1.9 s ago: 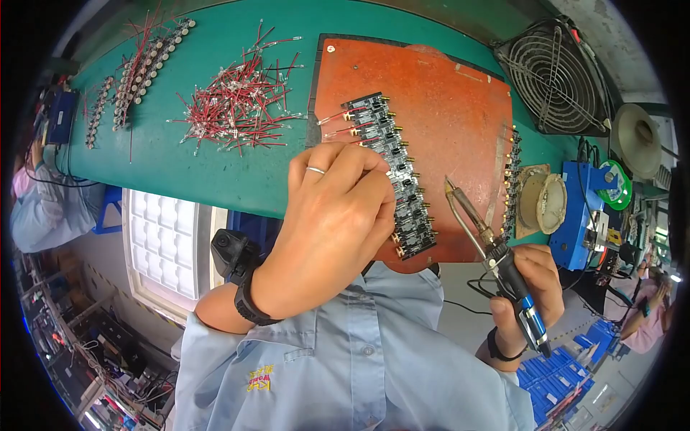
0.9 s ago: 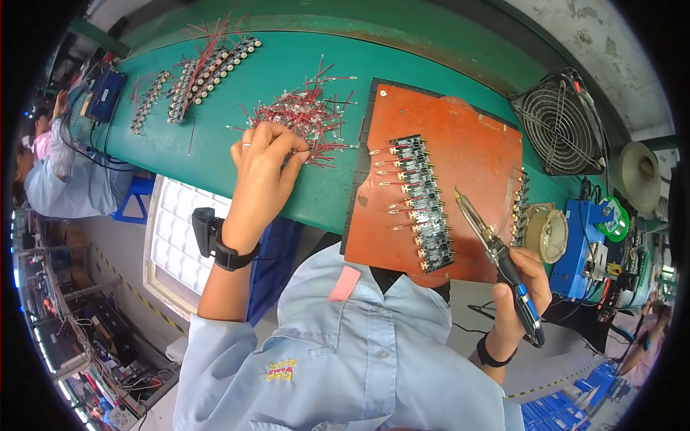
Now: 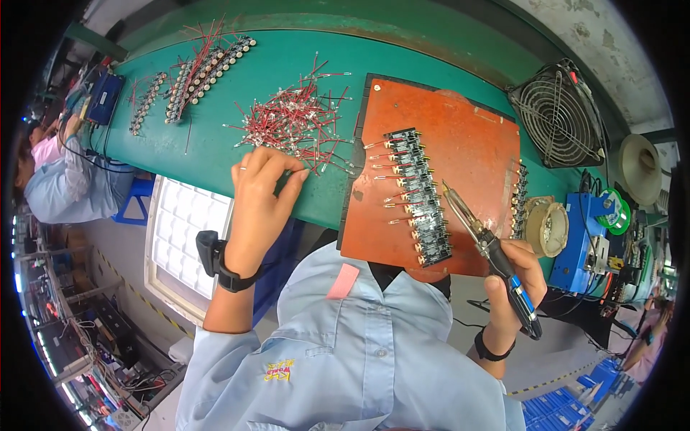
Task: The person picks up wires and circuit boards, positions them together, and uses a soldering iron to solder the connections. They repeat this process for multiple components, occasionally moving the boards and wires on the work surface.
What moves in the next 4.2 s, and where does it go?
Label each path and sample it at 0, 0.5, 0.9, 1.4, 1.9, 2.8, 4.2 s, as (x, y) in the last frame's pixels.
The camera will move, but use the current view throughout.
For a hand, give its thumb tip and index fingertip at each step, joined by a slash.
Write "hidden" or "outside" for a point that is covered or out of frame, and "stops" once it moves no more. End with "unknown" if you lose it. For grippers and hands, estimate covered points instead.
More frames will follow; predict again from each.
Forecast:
black and blue soldering iron: (491, 249) (489, 240) (469, 235) (480, 236) (473, 234) (484, 291) (499, 272)
short red wire with LED: (305, 170) (373, 217) (437, 263) (439, 258) (434, 260) hidden hidden
left hand: (298, 172)/(296, 171) (375, 246)/(379, 241) (419, 270)/(429, 260) (419, 261)/(421, 256) (411, 262)/(412, 257) (410, 232)/(409, 229) (413, 245)/(419, 216)
right hand: (487, 281)/(506, 243) (480, 272)/(499, 233) (446, 263)/(473, 220) (459, 266)/(485, 228) (450, 268)/(476, 229) (470, 320)/(496, 287) (487, 310)/(510, 268)

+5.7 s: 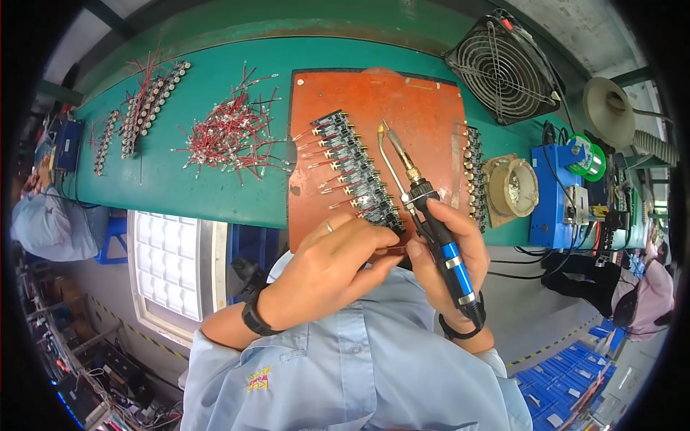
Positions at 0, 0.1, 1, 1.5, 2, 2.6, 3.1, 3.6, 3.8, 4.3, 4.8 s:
black and blue soldering iron: (430, 213) (429, 210) (437, 216) (467, 270) (450, 272) (453, 272) (466, 250) (465, 246) (464, 266) (456, 265) (464, 257)
short red wire with LED: (397, 248) (400, 245) (364, 242) hidden hidden hidden (345, 208) stops
left hand: (386, 256)/(387, 244) (386, 252)/(385, 242) (351, 251)/(349, 243) (362, 225)/(360, 224) (362, 228)/(359, 224) (361, 225)/(360, 223) (354, 228)/(354, 220) (270, 216)/(265, 208) (362, 236)/(363, 226) (362, 229)/(365, 223) (361, 229)/(364, 223)
right hand: (409, 245)/(431, 202) (407, 245)/(427, 204) (425, 250)/(448, 203) (460, 305)/(481, 260) (441, 300)/(459, 262) (446, 309)/(467, 264) (458, 293)/(480, 243) (464, 282)/(483, 234) (464, 304)/(478, 258) (456, 300)/(468, 257) unknown

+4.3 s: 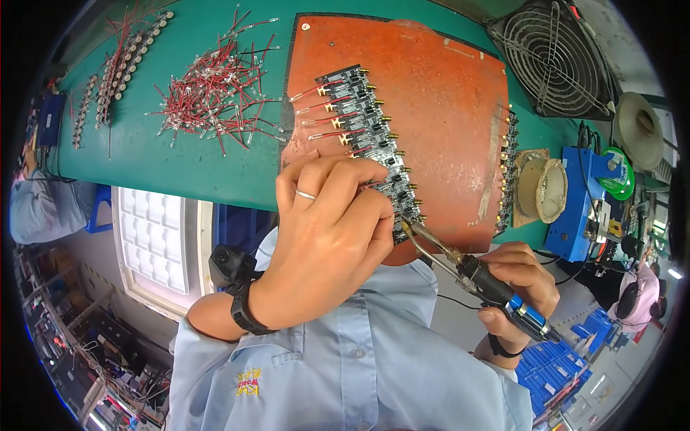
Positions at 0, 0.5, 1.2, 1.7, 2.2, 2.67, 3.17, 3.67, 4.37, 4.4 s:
black and blue soldering iron: (478, 276) (489, 268) (504, 257) (519, 233) (507, 226) (475, 233) (448, 231) (472, 234) (504, 246) (508, 249)
short red wire with LED: hidden hidden hidden hidden hidden (404, 262) (417, 272) (413, 263) (391, 232) (391, 232)
left hand: (373, 218)/(379, 214) (372, 219)/(378, 215) (379, 245)/(387, 212) (365, 233)/(360, 212) (255, 145)/(244, 142) (357, 257)/(353, 255) (398, 275)/(401, 269) (385, 263)/(391, 259) (374, 237)/(378, 236) (374, 233)/(377, 233)

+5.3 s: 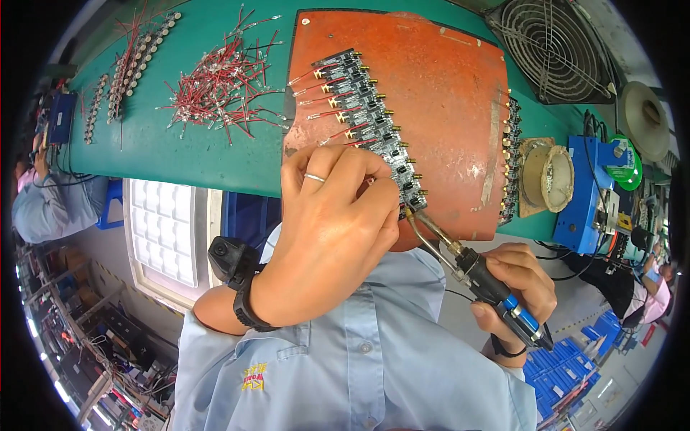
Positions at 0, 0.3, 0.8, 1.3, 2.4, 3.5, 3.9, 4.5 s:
black and blue soldering iron: (475, 272) (481, 271) (493, 266) (512, 239) (562, 248) (547, 187) (537, 173) (544, 210)
black circuit board strip: (374, 130) (374, 131) (373, 132) outside stops
black circuit board strip: hidden hidden hidden hidden hidden (158, 157) (188, 155) (389, 162)
left hand: (377, 211)/(381, 206) (377, 211)/(381, 206) (376, 212)/(378, 208) (290, 153)/(280, 158) outside (158, 158)/(157, 163) (144, 177)/(147, 172) (332, 188)/(380, 141)
right hand: (464, 306)/(490, 264) (469, 312)/(498, 267) (478, 303)/(505, 253) (501, 284)/(525, 233) (562, 265)/(565, 228) (548, 207)/(555, 169) (540, 204)/(546, 158) (543, 244)/(553, 193)

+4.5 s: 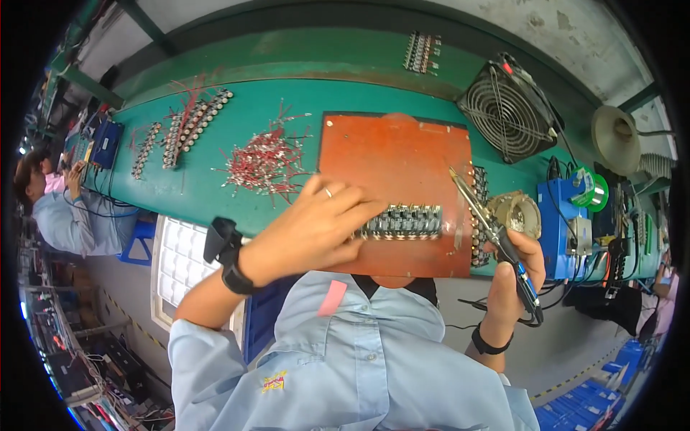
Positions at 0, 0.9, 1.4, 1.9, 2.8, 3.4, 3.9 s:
black and blue soldering iron: (501, 244) (553, 266) (462, 219) (465, 221) (436, 218) (468, 209) (440, 212)
short red wire with LED: hidden hidden hidden hidden (342, 227) (337, 234) (380, 245)
left hand: (348, 241)/(380, 209) (379, 270)/(389, 251) (300, 206)/(303, 196) (295, 225)/(302, 214) (318, 229)/(322, 215) (318, 235)/(322, 228) (361, 249)/(368, 240)
right hand: (501, 266)/(510, 231) (556, 288)/(558, 260) (461, 249)/(475, 207) (464, 250)/(476, 210) (420, 257)/(439, 213) (448, 221)/(456, 197) (420, 236)/(435, 200)

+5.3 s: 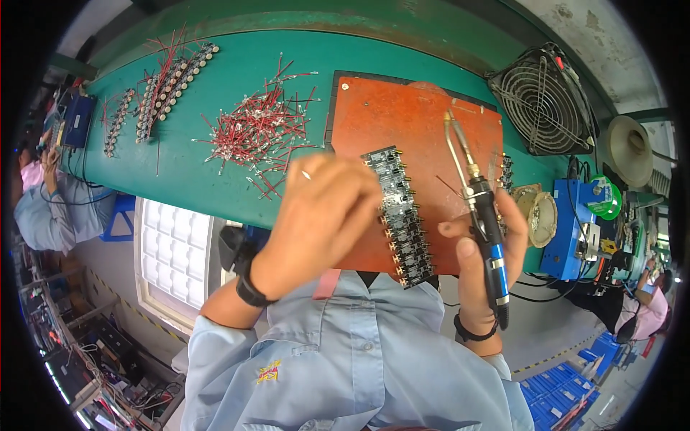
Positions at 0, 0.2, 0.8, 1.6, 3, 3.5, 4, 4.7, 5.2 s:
black and blue soldering iron: (483, 213) (493, 213) (481, 244) (455, 240) (460, 242) (470, 239) (507, 232) (514, 230) (454, 214)
black circuit board strip: (400, 217) (400, 217) (400, 217) (400, 217) (400, 217) (400, 217) (404, 220) (418, 236) (418, 236)
short red wire with LED: hidden (372, 158) hidden hidden hidden hidden (371, 173) (362, 181) (355, 187)
short red wire with LED: (448, 186) (448, 186) (448, 186) (448, 186) (448, 186) (448, 186) (448, 186) (429, 216) (414, 239)
left hand: (371, 203)/(370, 198) (360, 171)/(359, 169) (362, 189)/(363, 185) (363, 190)/(364, 182) unknown
right hand: (456, 242)/(485, 198) (477, 245)/(504, 196) (475, 285)/(501, 234) (447, 283)/(469, 234) (451, 280)/(473, 235) (459, 282)/(481, 232) (496, 270)/(517, 229) (504, 261)/(519, 225) (433, 240)/(454, 192)

